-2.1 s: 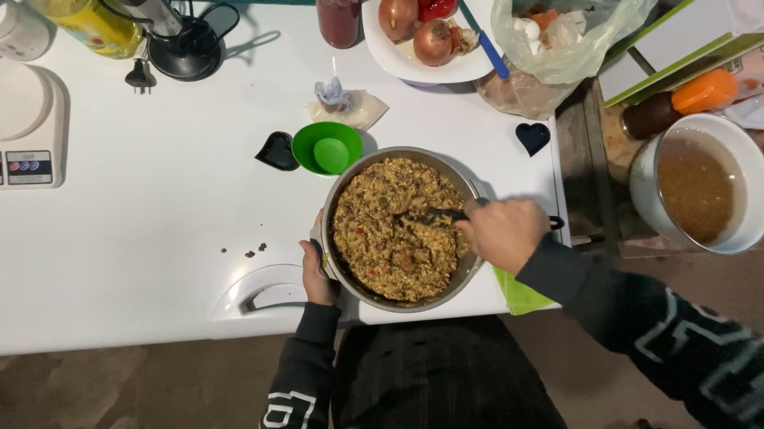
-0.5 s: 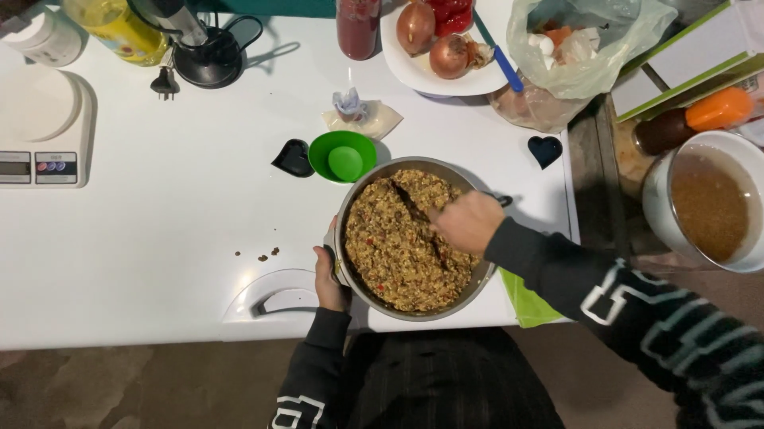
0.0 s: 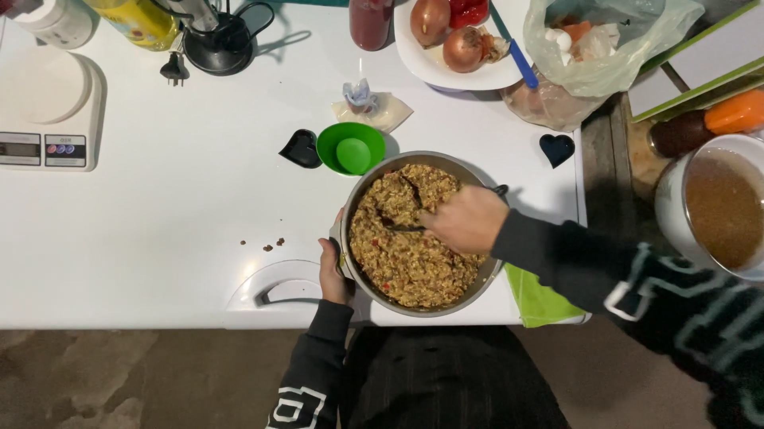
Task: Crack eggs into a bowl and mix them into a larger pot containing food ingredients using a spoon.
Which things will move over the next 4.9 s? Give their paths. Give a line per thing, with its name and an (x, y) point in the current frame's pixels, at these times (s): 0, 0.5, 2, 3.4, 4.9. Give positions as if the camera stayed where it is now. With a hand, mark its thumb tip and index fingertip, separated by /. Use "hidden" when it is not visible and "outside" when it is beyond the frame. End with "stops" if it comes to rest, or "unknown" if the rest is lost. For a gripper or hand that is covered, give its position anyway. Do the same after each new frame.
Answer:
black plastic spoon: (427, 224) (424, 239) (423, 248) (427, 262) (504, 228)
right hand: (432, 233)/(448, 215) (424, 245)/(447, 252) (426, 261)/(444, 269) (440, 274)/(452, 274) (503, 225)/(523, 236)

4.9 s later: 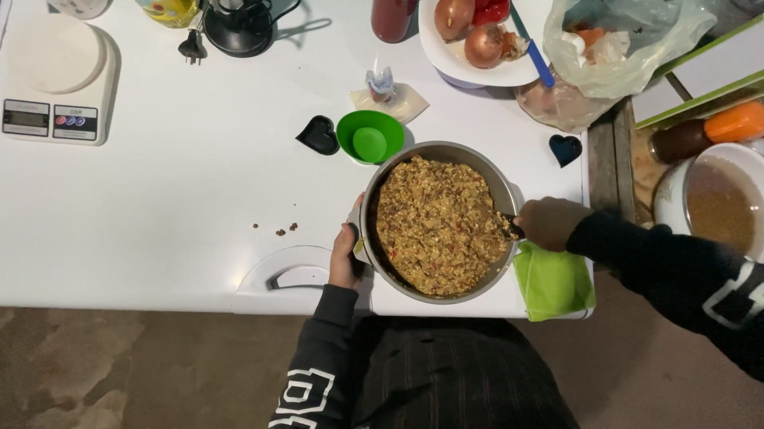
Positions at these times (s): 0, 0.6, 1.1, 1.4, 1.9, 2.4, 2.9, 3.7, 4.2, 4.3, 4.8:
black plastic spoon: (516, 225) (483, 282) (505, 261) (502, 252) (458, 246) (484, 267) (490, 239) (506, 234) (514, 210) (508, 224) (488, 197)
right hand: (516, 222)/(534, 234) (476, 256)/(472, 279) (499, 275)/(509, 286) (503, 272)/(506, 261) (473, 271)/(473, 252) (495, 289)/(489, 270) (499, 258)/(506, 259) (518, 247)/(521, 245) (520, 234)/(525, 233) (519, 238)/(527, 241) (492, 214)/(497, 214)

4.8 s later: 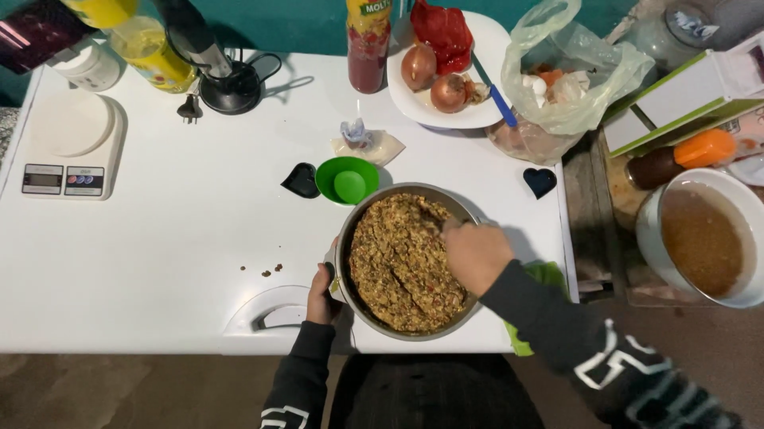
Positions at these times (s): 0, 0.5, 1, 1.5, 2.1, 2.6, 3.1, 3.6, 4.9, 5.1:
black plastic spoon: (451, 225) (437, 239) (406, 235) (408, 254) (409, 282) (395, 289) (426, 255) (440, 232) (451, 239) (446, 269)
right hand: (455, 242)/(462, 241) (449, 247)/(459, 251) (426, 252)/(435, 256) (416, 280)/(428, 284) (416, 292)/(427, 305) (410, 314)/(418, 315) (434, 270)/(449, 270) (452, 250)/(462, 250) (459, 255)/(469, 241) (456, 279)/(466, 269)

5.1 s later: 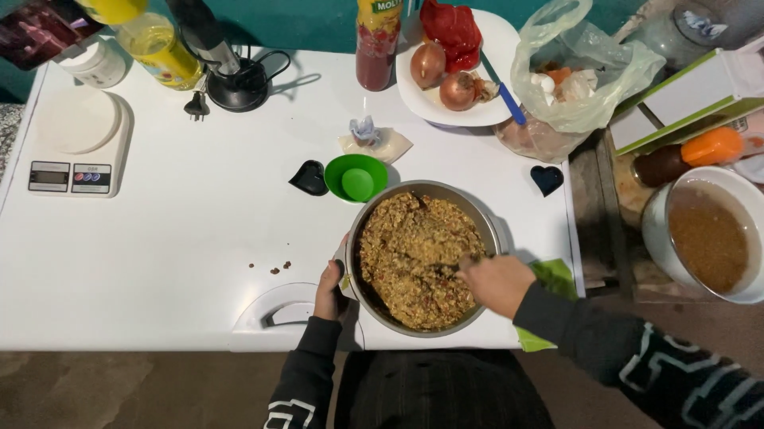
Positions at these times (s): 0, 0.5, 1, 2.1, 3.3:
black plastic spoon: (456, 268) (482, 241) (469, 240) (441, 306) (483, 225)
right hand: (467, 278)/(476, 267) (482, 256)/(502, 257) (464, 246)/(481, 257) (447, 315)/(454, 301) (484, 238)/(502, 240)

